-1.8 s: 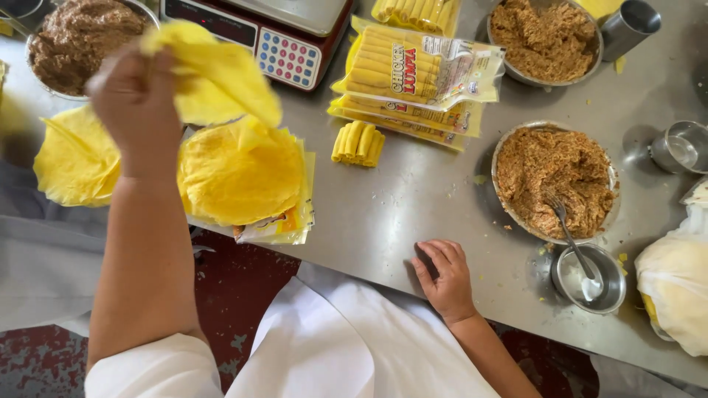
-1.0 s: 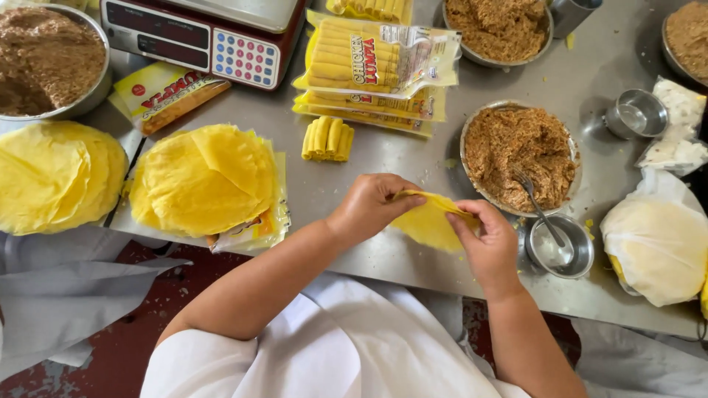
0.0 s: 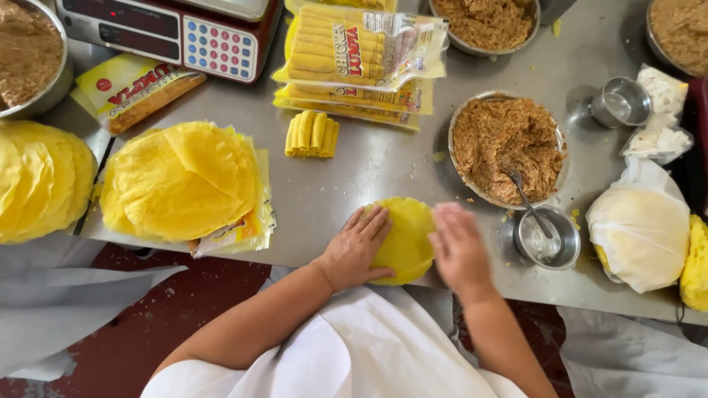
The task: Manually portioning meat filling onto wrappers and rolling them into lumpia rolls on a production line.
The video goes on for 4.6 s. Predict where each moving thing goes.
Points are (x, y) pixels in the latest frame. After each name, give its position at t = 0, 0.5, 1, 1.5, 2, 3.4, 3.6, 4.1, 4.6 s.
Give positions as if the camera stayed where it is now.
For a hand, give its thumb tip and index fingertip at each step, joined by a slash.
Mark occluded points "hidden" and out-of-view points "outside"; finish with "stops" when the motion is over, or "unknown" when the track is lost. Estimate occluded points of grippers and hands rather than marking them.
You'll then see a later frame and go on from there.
yellow lumpia wrapper: (398, 240) (401, 241) (399, 241) (399, 241) (399, 241) (399, 241) (399, 241) (412, 227) (399, 229)
metal fork: (528, 202) (528, 202) (531, 196) (528, 189) (525, 199) (433, 248) (445, 229) (525, 197) (525, 197)
left hand: (397, 275)/(393, 223) (393, 286)/(390, 219) (373, 270)/(377, 267) (379, 271)/(383, 268) (378, 275)/(382, 268) (376, 272)/(376, 269) (374, 273)/(381, 267) (400, 227)/(398, 216) (383, 255)/(388, 240)
right hand: (431, 232)/(433, 210) (410, 236)/(428, 202) (539, 216)/(541, 210) (533, 215)/(528, 200) (525, 208)/(518, 200) (454, 263)/(445, 258) (464, 251)/(456, 240) (481, 218)/(483, 205) (408, 262)/(409, 248)

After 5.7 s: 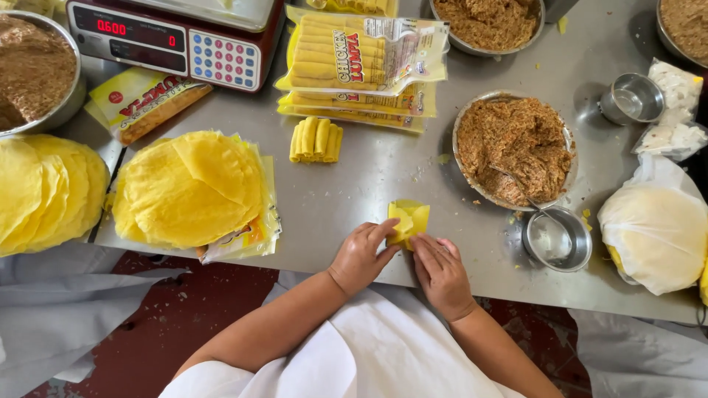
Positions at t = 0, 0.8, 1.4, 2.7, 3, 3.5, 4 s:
yellow lumpia wrapper: (407, 223) (409, 219) (411, 214) (407, 227) (403, 225) (353, 138) (345, 148)
left hand: (398, 245)/(396, 222) (405, 227)/(402, 225) (402, 211)/(399, 208) (393, 228)/(396, 222) (400, 223)/(401, 212) (359, 145)/(352, 139) (324, 168)/(319, 139)
right hand: (415, 255)/(409, 239) (412, 243)/(420, 232) (427, 226)/(419, 213) (413, 236)/(415, 219) (405, 235)/(412, 215) (394, 243)/(396, 223) (392, 243)/(392, 229)

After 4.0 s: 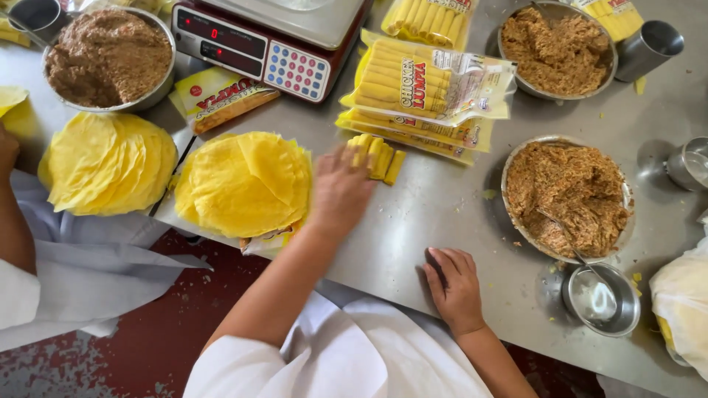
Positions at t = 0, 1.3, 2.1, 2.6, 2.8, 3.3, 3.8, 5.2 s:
yellow lumpia wrapper: hidden (434, 247) (447, 236) (431, 256) stops
metal fork: (575, 248) (575, 248) (575, 248) (575, 248) (575, 248) (575, 248) (575, 242) (512, 268)
left hand: (372, 182)/(372, 153) (391, 224)/(397, 226) (429, 257)/(430, 250) (418, 274)/(432, 269) (418, 285)/(424, 275) (390, 282)/(401, 269) (403, 283)/(406, 269) (407, 278)/(405, 276)
right hand: (427, 266)/(429, 252) (474, 259)/(475, 254) (502, 247)/(492, 240) (577, 293)/(580, 290) (538, 271)/(548, 259) (425, 243)/(439, 212) (582, 265)/(583, 261) (532, 284)/(531, 274)

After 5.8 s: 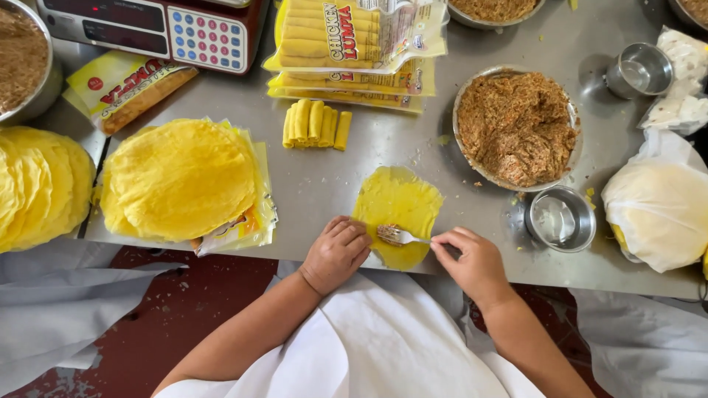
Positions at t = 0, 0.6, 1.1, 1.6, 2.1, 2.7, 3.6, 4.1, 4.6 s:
yellow lumpia wrapper: (396, 217) (396, 217) (406, 201) (400, 201) (400, 196) (399, 192) (405, 189) (405, 184) (402, 221)
metal fork: (418, 239) (431, 218) (526, 184) stops
left hand: (374, 246)/(370, 241) (371, 246)/(369, 242) (394, 210)/(389, 205) (375, 222)/(375, 209) (374, 221)/(374, 216) (388, 211)/(388, 204) (397, 197)/(394, 183) (399, 183)/(397, 170) (392, 213)/(389, 212)
right hand: (434, 246)/(431, 247) (445, 232)/(444, 229) (458, 214)/(459, 199) (413, 230)/(411, 223) (419, 235)/(420, 217) (405, 232)/(398, 212) (411, 213)/(408, 202) (419, 197)/(415, 184) (415, 223)/(415, 220)

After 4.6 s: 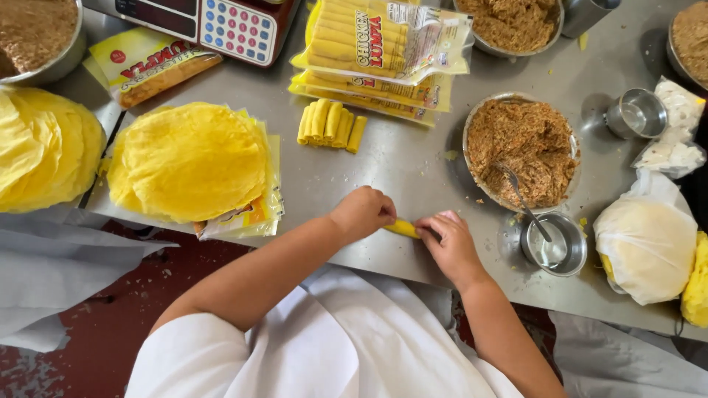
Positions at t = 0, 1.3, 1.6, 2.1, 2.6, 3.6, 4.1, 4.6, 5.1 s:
yellow lumpia wrapper: (403, 228) (361, 154) (354, 139) hidden hidden hidden hidden hidden hidden
yellow lumpia wrapper: hidden hidden hidden (189, 164) (189, 164) (189, 164) (189, 160) (181, 167) (156, 180)
yellow lumpia wrapper: hidden hidden hidden hidden hidden hidden hidden (186, 169) (162, 181)
left hand: (393, 220)/(390, 218) (373, 138)/(364, 131) (363, 123)/(355, 118) (217, 143)/(211, 126) (205, 164)/(202, 170) (188, 158)/(175, 121) (239, 131)/(219, 119) (129, 168)/(126, 170) (88, 193)/(98, 193)
right hand: (416, 231)/(416, 228) (391, 220)/(393, 199) (391, 221)/(390, 207) (387, 226)/(385, 212) (385, 227)/(386, 213) (379, 229)/(384, 216) (263, 203)/(248, 169) (222, 203)/(223, 157) (215, 189)/(218, 158)

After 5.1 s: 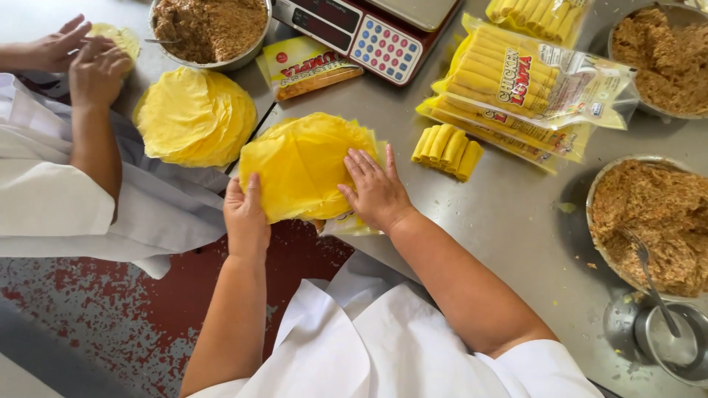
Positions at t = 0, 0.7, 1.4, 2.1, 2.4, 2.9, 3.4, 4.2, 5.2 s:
yellow lumpia wrapper: (301, 168) (93, 239) (472, 246) (484, 274) (496, 281) (512, 276) (495, 308) (451, 245) (316, 171)
yellow lumpia wrapper: (304, 170) (102, 240) (470, 251) (481, 283) (493, 292) (508, 305) (498, 317) (562, 311) (445, 226)
left hand: (253, 168)/(257, 169) (75, 237)/(66, 223) (498, 289)/(499, 267) (491, 266)/(498, 255) (516, 301)/(516, 302) (509, 269)/(520, 263) (522, 290)/(527, 278) (432, 208)/(430, 215) (361, 204)/(358, 182)
right hand: (336, 186)/(342, 159) (321, 189)/(317, 154) (514, 293)/(510, 277) (525, 311)/(515, 301) (529, 305)/(538, 290) (551, 321)/(548, 307) (542, 308)/(532, 289) (627, 317)/(606, 316) (550, 277)/(557, 258)

